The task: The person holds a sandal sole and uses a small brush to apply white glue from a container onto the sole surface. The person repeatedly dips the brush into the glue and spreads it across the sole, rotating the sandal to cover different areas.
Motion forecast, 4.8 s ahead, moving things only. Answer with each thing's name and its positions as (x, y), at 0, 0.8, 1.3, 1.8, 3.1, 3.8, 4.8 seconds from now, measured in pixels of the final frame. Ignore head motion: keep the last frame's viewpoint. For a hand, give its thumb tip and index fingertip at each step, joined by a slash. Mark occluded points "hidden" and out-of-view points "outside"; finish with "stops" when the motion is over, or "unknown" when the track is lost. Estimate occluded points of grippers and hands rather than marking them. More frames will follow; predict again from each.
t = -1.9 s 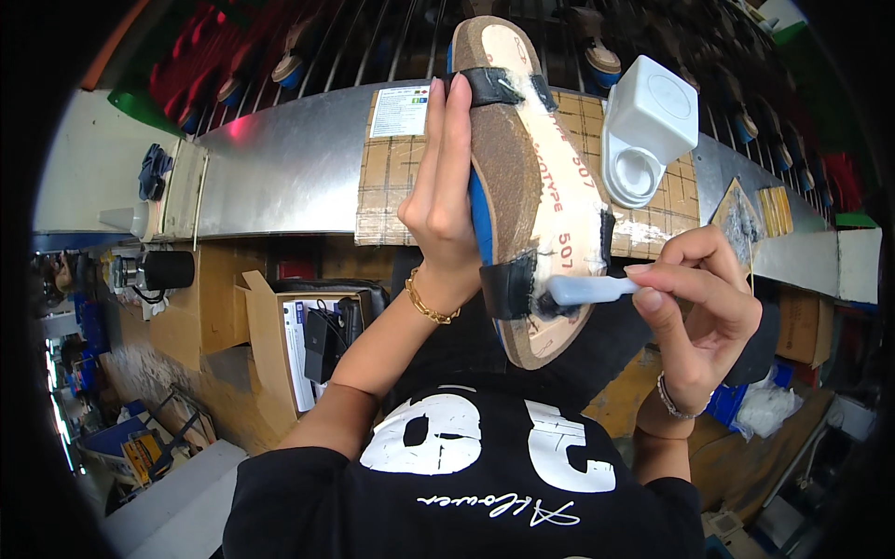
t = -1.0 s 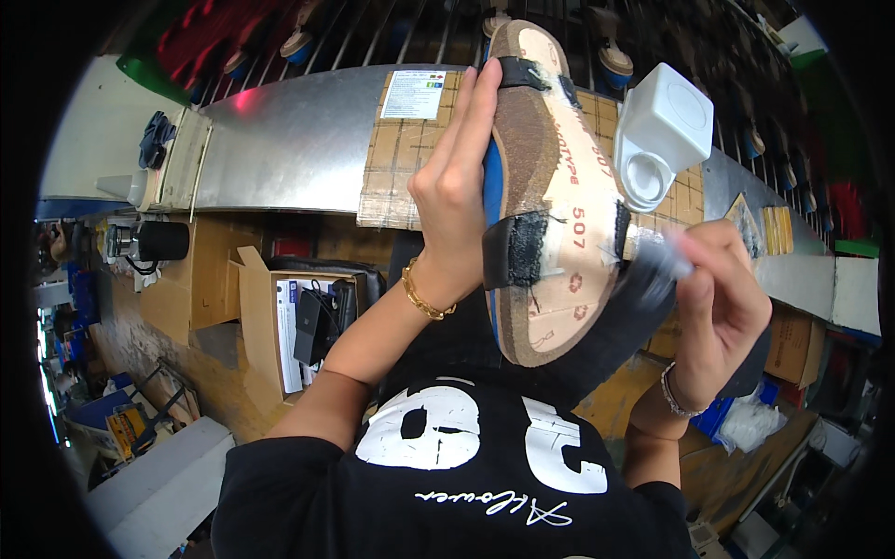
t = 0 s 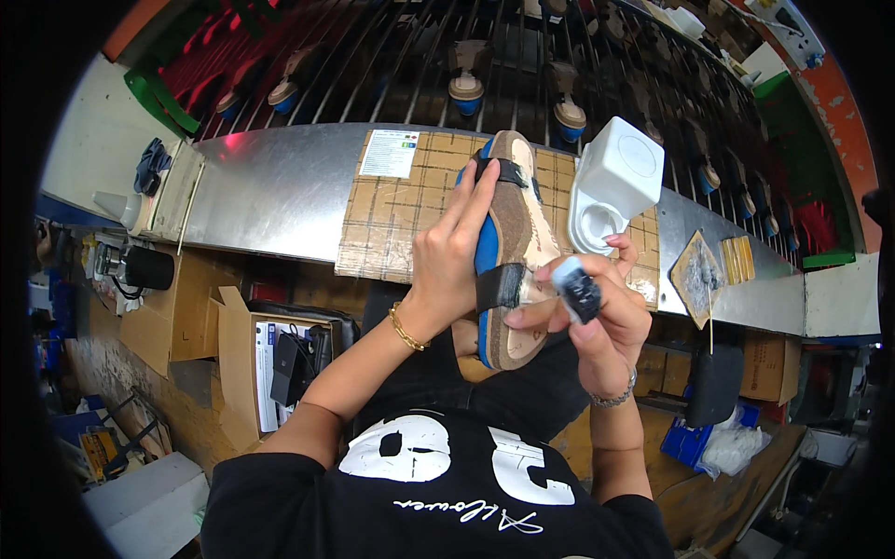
black-strapped sandal on blue last: (513, 249) (492, 217) (488, 218) (477, 232) (426, 211) (436, 254) (556, 292)
small pale blue glue brush: (582, 293) (547, 284) (540, 312) (525, 325) (624, 252) (626, 241) (616, 271)
left hand: (499, 227)/(494, 158) (482, 194)/(429, 121) (468, 189)/(425, 125) (472, 208)/(442, 147) (431, 252)/(430, 175) (386, 188)/(475, 196) (488, 259)/(553, 285)
right hand: (571, 313)/(552, 322) (556, 298)/(571, 269) (528, 329)/(548, 300) (522, 341)/(536, 311) (632, 266)/(636, 253) (639, 247)/(636, 251) (619, 277)/(642, 253)

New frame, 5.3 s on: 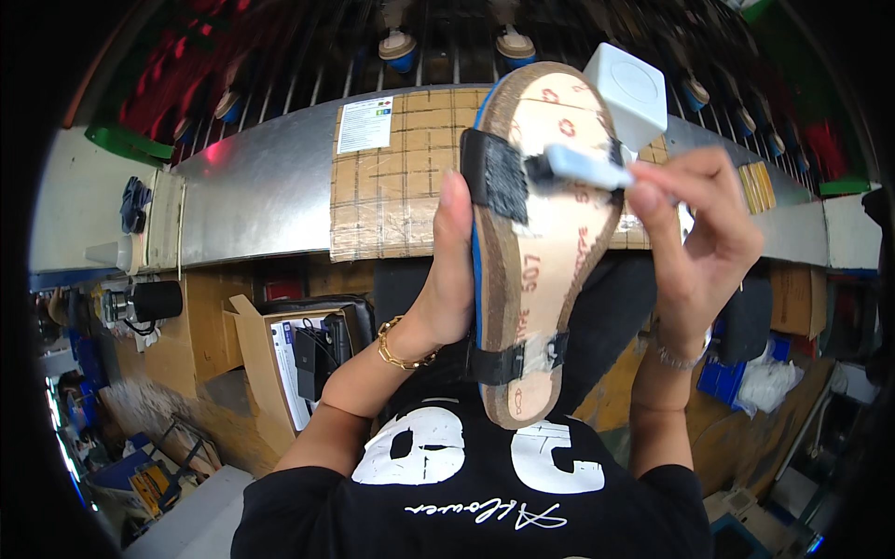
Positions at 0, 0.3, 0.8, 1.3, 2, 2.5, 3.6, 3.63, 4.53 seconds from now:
black-strapped sandal on blue last: (538, 240) (524, 235) (533, 248) (517, 245) (492, 239) (423, 203) (496, 239) (497, 239) (295, 106)
small pale blue glue brush: (604, 172) (572, 206) (592, 206) (588, 272) (579, 308) (578, 290) (573, 363) (576, 364) (679, 209)
left hand: (418, 161)/(556, 167) (415, 156)/(546, 162) (430, 149)/(562, 162) (413, 132)/(533, 135) (382, 140)/(497, 131) (301, 171)/(412, 111) (423, 122)/(521, 133) (425, 120)/(523, 132) (255, 109)/(318, 90)
right hand: (622, 193)/(634, 164) (595, 224)/(608, 197) (614, 211)/(622, 184) (602, 272)/(608, 240) (597, 322)/(597, 277) (588, 305)/(592, 272) (574, 337)/(577, 320) (577, 340)/(580, 323) (679, 217)/(671, 213)

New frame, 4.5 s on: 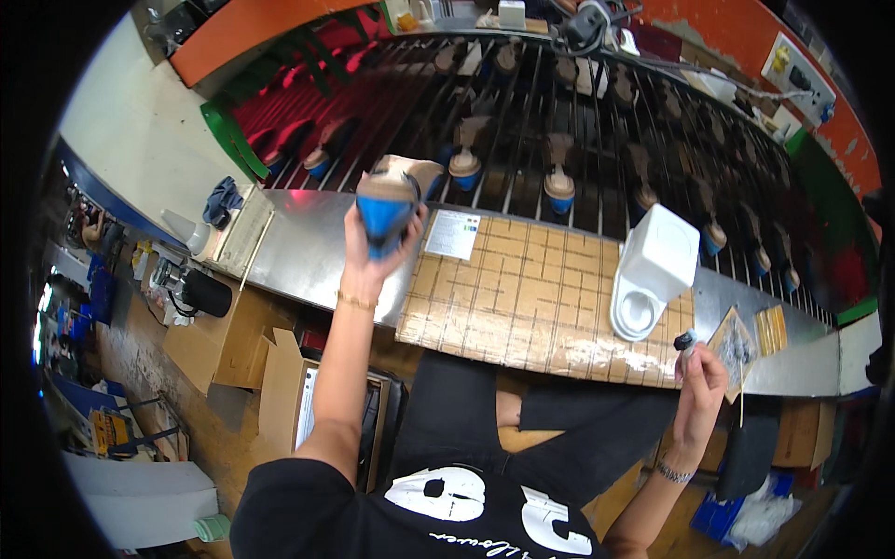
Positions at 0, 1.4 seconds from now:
black-strapped sandal on blue last: (394, 198) (416, 160)
small pale blue glue brush: (688, 349) (651, 316)
black-strapped sandal on blue last: (467, 157) (431, 249)
left hand: (358, 184)/(414, 190) (419, 256)/(451, 197)
right hand: (687, 356)/(681, 352) (661, 330)/(664, 321)

